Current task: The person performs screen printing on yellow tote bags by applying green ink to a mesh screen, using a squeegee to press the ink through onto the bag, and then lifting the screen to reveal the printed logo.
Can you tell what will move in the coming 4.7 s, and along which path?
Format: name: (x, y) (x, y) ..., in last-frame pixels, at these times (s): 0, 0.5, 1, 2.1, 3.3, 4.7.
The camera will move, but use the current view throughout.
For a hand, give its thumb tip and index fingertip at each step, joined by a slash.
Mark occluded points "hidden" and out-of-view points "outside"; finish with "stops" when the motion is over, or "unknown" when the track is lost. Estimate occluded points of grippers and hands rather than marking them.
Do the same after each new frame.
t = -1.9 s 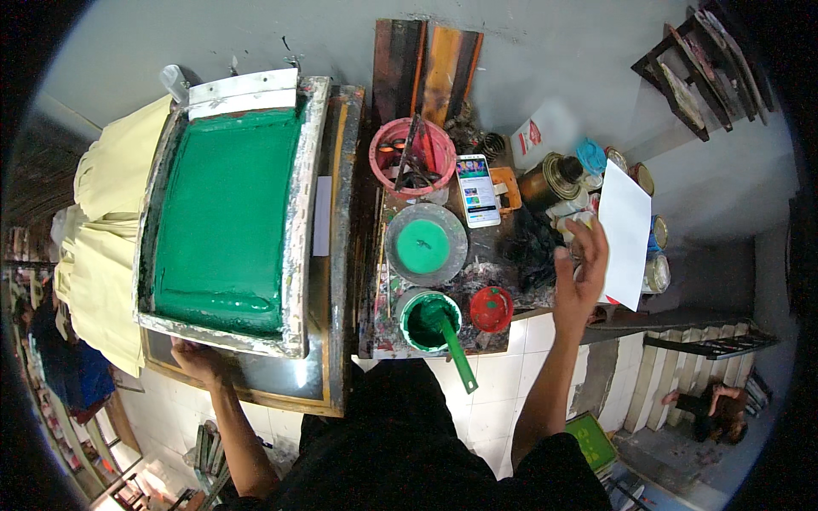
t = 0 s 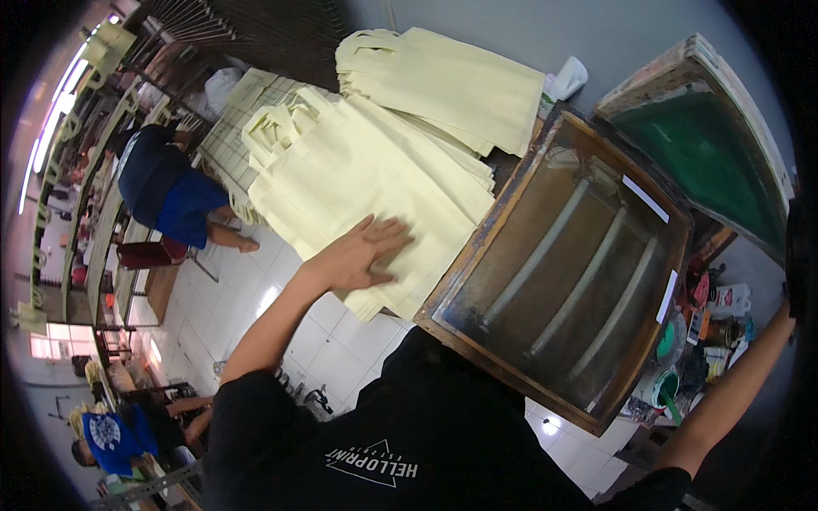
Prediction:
screen printing frame with green ink: hidden hidden hidden (691, 120) (689, 117) (692, 152)
yellow tote bag: (358, 204) (352, 190) (382, 136) (549, 260) (571, 248) (597, 257)
yellow tote bag: hidden hidden (395, 157) (595, 202) (572, 258) (630, 276)
left hand: (396, 275)/(413, 233) (372, 253)/(372, 245) (331, 147)/(337, 126) (627, 238)/(635, 216) (654, 283)/(656, 233) (702, 264)/(693, 222)

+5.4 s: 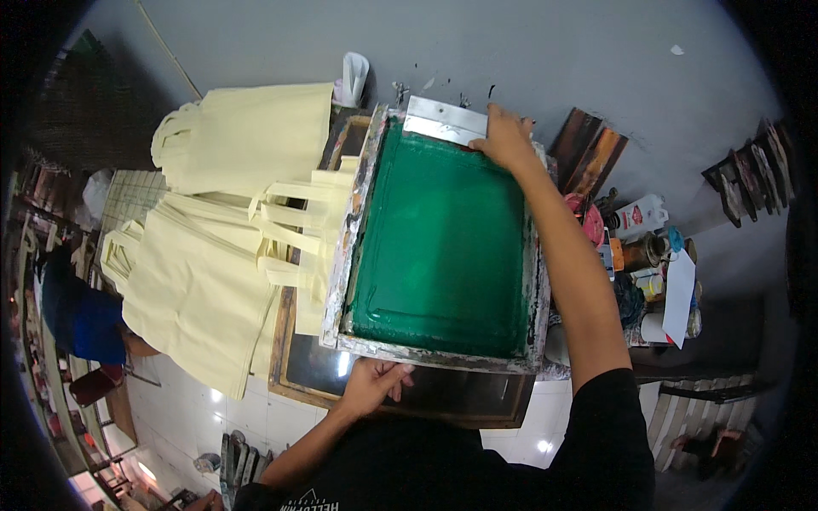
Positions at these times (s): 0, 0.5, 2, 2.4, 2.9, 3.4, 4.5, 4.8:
screen printing frame with green ink: (441, 243) (443, 238) (446, 242) (446, 242) (446, 242) (461, 236) (504, 60) (500, 63)
metal squeegee: (450, 123) (450, 269) (456, 139) (451, 187) (427, 319) (433, 320) hidden hidden
yellow tote bag: (313, 236) (313, 236) (313, 236) (313, 236) (313, 236) (313, 236) (433, 263) (299, 237)
left hand: (410, 362)/(409, 378) (409, 358)/(405, 377) (430, 131)/(429, 114) (422, 180)/(419, 169) (391, 316)/(390, 304) (373, 346)/(277, 273) (327, 239)/(311, 233) (183, 213)/(177, 210)
right hand: (478, 141)/(493, 110) (481, 296)/(498, 289) (460, 156)/(491, 152) (457, 202)/(492, 196) (439, 326)/(474, 317) (499, 336)/(509, 323) outside outside

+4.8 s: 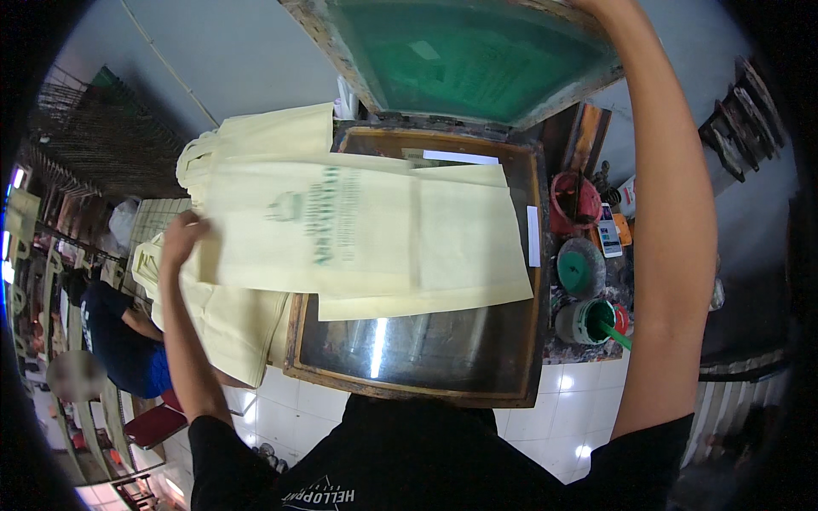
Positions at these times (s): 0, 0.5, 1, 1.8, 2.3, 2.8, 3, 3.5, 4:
screen printing frame with green ink: (460, 57) (456, 60) (452, 61) (454, 64) (446, 218) (447, 221) (444, 224) stops
metal squeegee: hidden hidden hidden hidden (429, 270) (421, 310) (421, 283) (440, 123) (437, 152)
yellow tote bag: (307, 227) (119, 301) (119, 301) (119, 301) (119, 301) (119, 301) (119, 301) (119, 301) hidden
yellow tote bag: (435, 249) (430, 239) (437, 236) (433, 234) (338, 220) stops
left hand: (208, 220)/(203, 219) (490, 208)/(466, 169) (526, 229)/(505, 180) (535, 218)/(508, 165) (418, 330)/(427, 338) (423, 336)/(425, 348) (420, 341)/(423, 349) (406, 343)/(427, 345) (412, 151)/(411, 141)
right hand: outside outside outside outside (467, 288)/(473, 275) (460, 319)/(471, 315) (456, 290)/(465, 285) (464, 133)/(472, 127) (446, 163)/(473, 158)

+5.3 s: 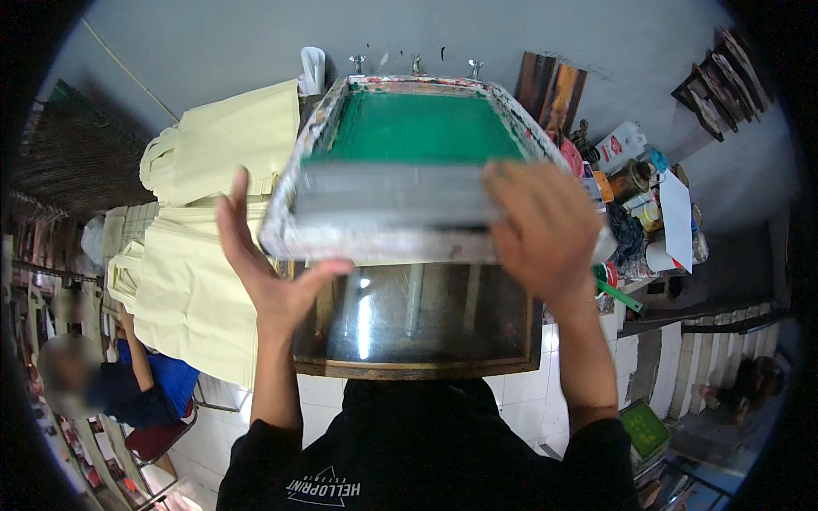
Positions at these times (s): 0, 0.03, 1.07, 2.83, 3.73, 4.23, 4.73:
screen printing frame with green ink: (417, 153) (413, 145) outside (424, 12) outside (434, 2) (438, 5)
metal squeegee: (409, 194) (408, 161) outside hidden outside hidden hidden
yellow tote bag: (310, 202) (310, 202) (235, 223) (76, 270) hidden hidden hidden
yellow tote bag: hidden hidden hidden (198, 307) (234, 267) (343, 225) (385, 209)
yellow tote bag: hidden hidden hidden hidden hidden (352, 227) (392, 215)
left hand: (348, 265)/(232, 193) (339, 246)/(230, 174) (145, 216)/(127, 205) (233, 268)/(228, 257) (249, 187)/(254, 174) (428, 155)/(419, 149) (486, 150)/(468, 127)
right hand: (492, 213)/(495, 190) (498, 185)/(502, 160) outside outside outside outside outside

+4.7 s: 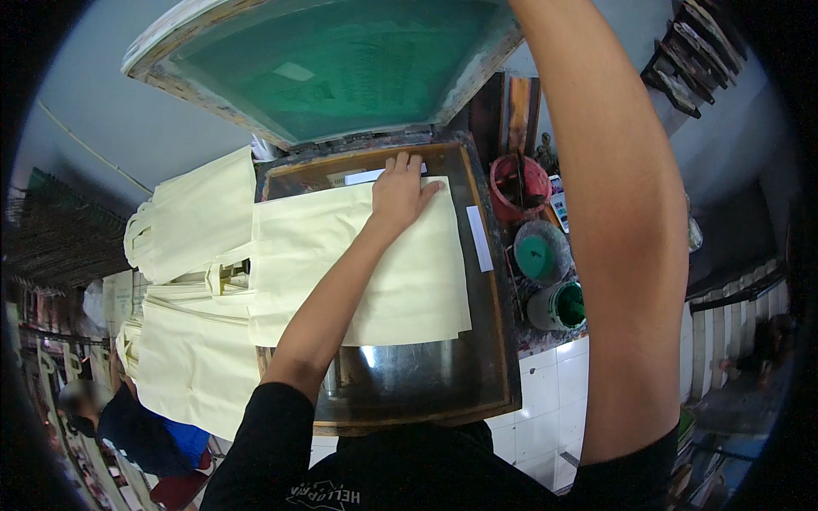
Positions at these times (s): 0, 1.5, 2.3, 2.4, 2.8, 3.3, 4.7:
screen printing frame with green ink: (332, 70) (358, 102) (374, 252) (375, 252) (380, 254) (361, 255) (332, 269)
metal squeegee: hidden (270, 35) (371, 348) (373, 349) (358, 169) (355, 168) (340, 323)
yellow tote bag: (358, 262) (380, 250) (273, 273) stops
yellow tote bag: (358, 275) (380, 277) hidden hidden hidden hidden hidden
left hand: (442, 192)/(421, 170) (455, 205)/(425, 160) (376, 370)/(384, 382) (376, 371)/(384, 383) (374, 378)/(385, 381) (332, 228)/(328, 213) (309, 367)/(207, 318)
right hand: outside (338, 27)/(382, 30) (407, 348)/(422, 340) (404, 347)/(418, 340) (380, 177)/(389, 164) (363, 176)/(395, 159) (415, 322)/(405, 306)

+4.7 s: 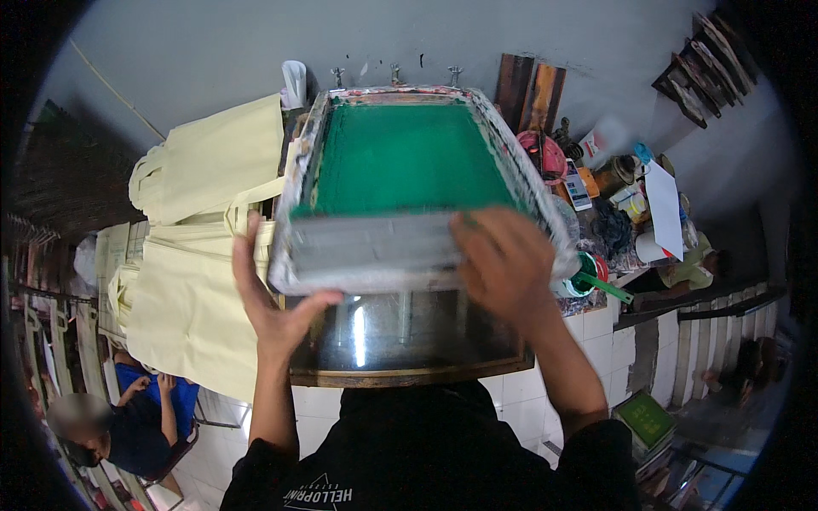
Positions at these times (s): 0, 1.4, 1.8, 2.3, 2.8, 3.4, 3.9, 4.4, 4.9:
screen printing frame with green ink: (409, 172) (424, 9) (417, 18) (415, 18) (424, 17) (419, 11) (421, 16) (425, 19) (418, 193)
yellow tote bag: hidden (387, 210) (382, 218) (391, 216) (388, 218) (395, 214) (395, 214) (392, 213) (291, 212)
left hand: (344, 294)/(240, 230) (437, 158)/(433, 136) (458, 154)/(445, 147) (493, 191)/(479, 153) (486, 177)/(473, 146) (484, 163)/(469, 132) (491, 187)/(472, 146) (496, 180)/(470, 135) (386, 304)/(396, 308)
right hand: (464, 248)/(462, 227) outside outside outside outside outside outside outside (437, 243)/(450, 239)

